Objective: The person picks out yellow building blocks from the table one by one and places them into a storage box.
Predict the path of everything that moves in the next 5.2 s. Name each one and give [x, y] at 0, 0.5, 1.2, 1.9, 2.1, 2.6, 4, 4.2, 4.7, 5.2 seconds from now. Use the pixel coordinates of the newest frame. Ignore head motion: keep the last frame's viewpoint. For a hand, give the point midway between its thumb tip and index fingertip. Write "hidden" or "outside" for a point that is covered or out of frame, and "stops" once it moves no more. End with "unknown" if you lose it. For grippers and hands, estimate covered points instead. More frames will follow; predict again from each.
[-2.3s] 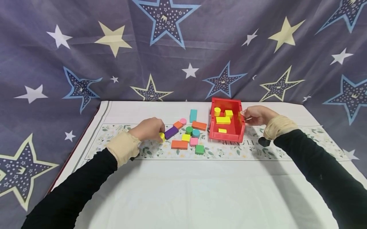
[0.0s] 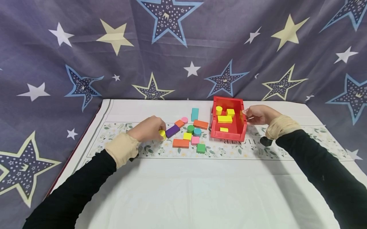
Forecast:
yellow cylinder block: [163, 134] [163, 133] [165, 123] [174, 114] [178, 112] [196, 106] [223, 104] [226, 105] [226, 108] hidden
left hand: [160, 136] [159, 133] [162, 125] [172, 117] [176, 116] [192, 110] [221, 104] [222, 105] [224, 108] [224, 110]

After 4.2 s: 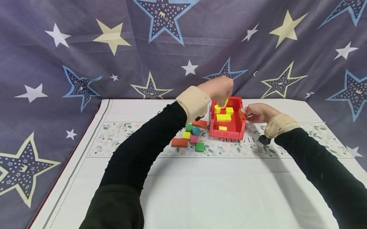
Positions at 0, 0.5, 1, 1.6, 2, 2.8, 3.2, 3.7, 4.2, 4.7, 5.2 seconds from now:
left hand: [219, 104] [222, 106] [222, 108] [224, 110] [223, 112] [224, 114] [224, 115] stops

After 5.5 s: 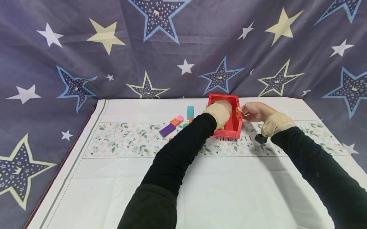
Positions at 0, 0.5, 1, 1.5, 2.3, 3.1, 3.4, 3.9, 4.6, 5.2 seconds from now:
left hand: [220, 116] [221, 116] [220, 118] [221, 118] [220, 117] [219, 108] [215, 108] [205, 107] [187, 113] [181, 126]

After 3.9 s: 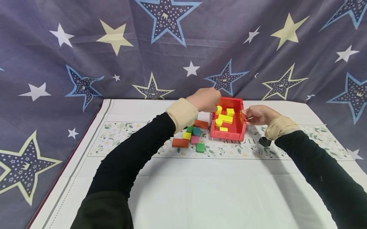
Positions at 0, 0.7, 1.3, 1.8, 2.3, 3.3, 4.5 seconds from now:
left hand: [210, 109] [192, 114] [186, 127] [182, 134] stops

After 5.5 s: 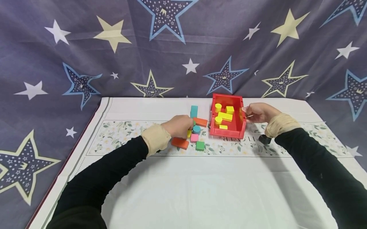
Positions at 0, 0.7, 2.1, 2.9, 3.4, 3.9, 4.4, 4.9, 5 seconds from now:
yellow square block: [189, 134] [187, 133] [200, 109] [221, 101] [233, 103] [233, 109] hidden hidden hidden
left hand: [181, 132] [180, 134] [194, 112] [213, 98] [225, 103] [226, 108] [229, 111] [229, 116] [229, 117]

